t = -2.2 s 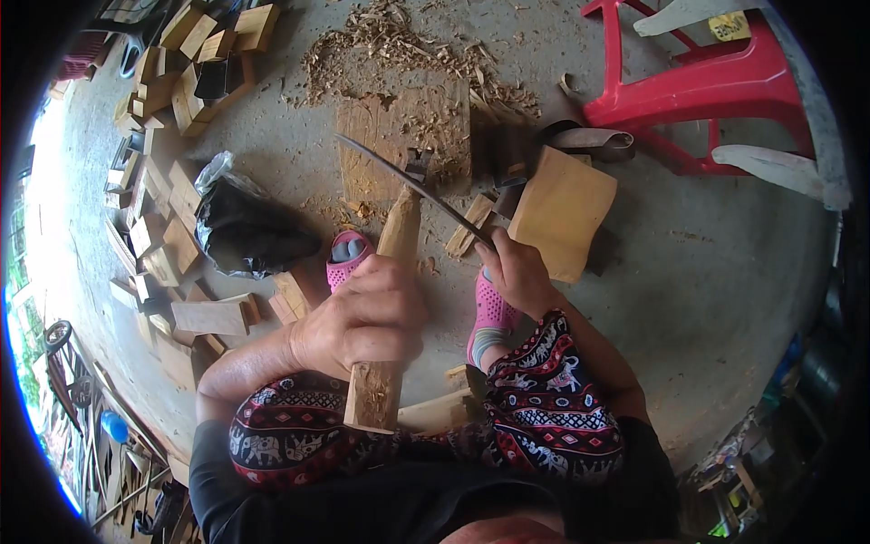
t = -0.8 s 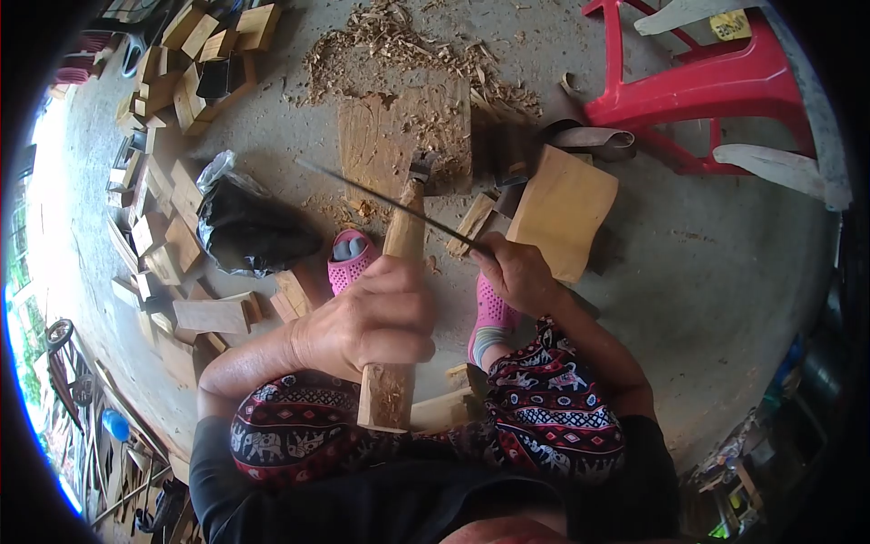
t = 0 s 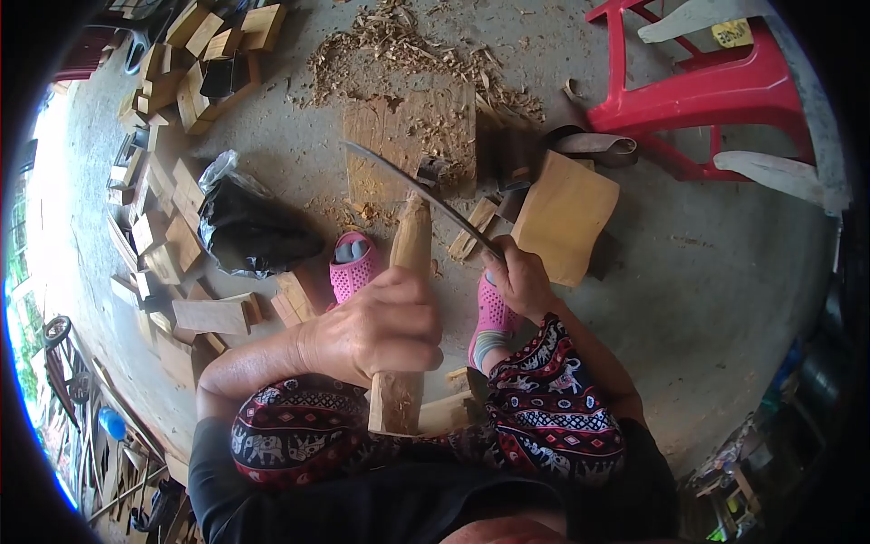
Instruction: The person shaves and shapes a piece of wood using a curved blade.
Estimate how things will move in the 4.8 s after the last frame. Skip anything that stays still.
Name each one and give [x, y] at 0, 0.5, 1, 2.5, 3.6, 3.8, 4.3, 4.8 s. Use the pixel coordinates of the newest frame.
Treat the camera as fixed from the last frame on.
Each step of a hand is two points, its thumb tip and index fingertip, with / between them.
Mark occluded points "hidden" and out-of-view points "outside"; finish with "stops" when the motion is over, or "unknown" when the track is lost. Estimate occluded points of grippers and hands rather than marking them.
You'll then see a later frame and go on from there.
claw hammer with rough wooden handle: [406, 282] [410, 282] [409, 278] [408, 279] [410, 278] [407, 278] [365, 277] [373, 287]
left hand: [413, 379]/[427, 361] [416, 378]/[429, 360] [415, 375]/[428, 356] [411, 378]/[429, 357] [416, 373]/[432, 356] [419, 364]/[431, 343] [357, 214]/[381, 222] [387, 228]/[410, 251]
right hand: [486, 255]/[491, 246] [491, 250]/[494, 237] [487, 247]/[497, 245] [473, 235]/[484, 232] [474, 234]/[485, 232] [472, 235]/[485, 233] [473, 235]/[483, 233] [462, 236]/[463, 240]

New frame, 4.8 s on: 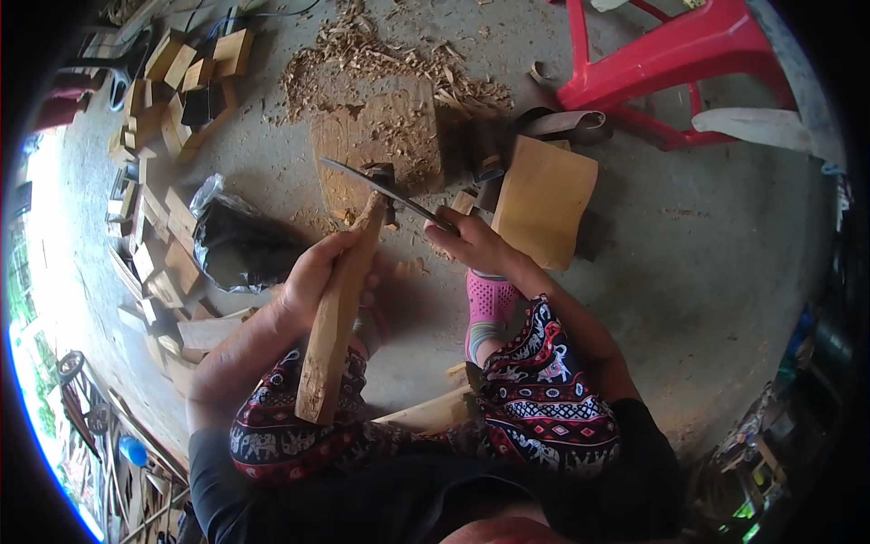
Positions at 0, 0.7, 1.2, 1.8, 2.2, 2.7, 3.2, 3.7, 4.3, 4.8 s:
curved billhook blade: [398, 199] [424, 246] [418, 255] [437, 281] [446, 291] [471, 272] [464, 285] [455, 290] [457, 288] [452, 294]
claw hammer with rough wooden handle: [345, 288] [368, 302] [413, 292] [437, 336] [450, 342] [428, 322] [422, 359] [447, 352] [438, 329] [444, 383]
left hand: [352, 230]/[378, 250] [408, 276]/[405, 255] [423, 276]/[424, 254] [450, 303]/[453, 285] [458, 328]/[457, 296] [407, 275]/[440, 265] [411, 345]/[420, 304] [423, 305]/[470, 300] [417, 275]/[453, 272] [399, 370]/[465, 352]
right hand: [432, 230]/[436, 234] [483, 305]/[480, 295] [484, 315]/[454, 238] [510, 335]/[458, 267] [517, 341]/[462, 277] [533, 334]/[489, 249] [533, 354]/[476, 283] [526, 349]/[477, 267] [532, 346]/[486, 253] [527, 348]/[477, 272]

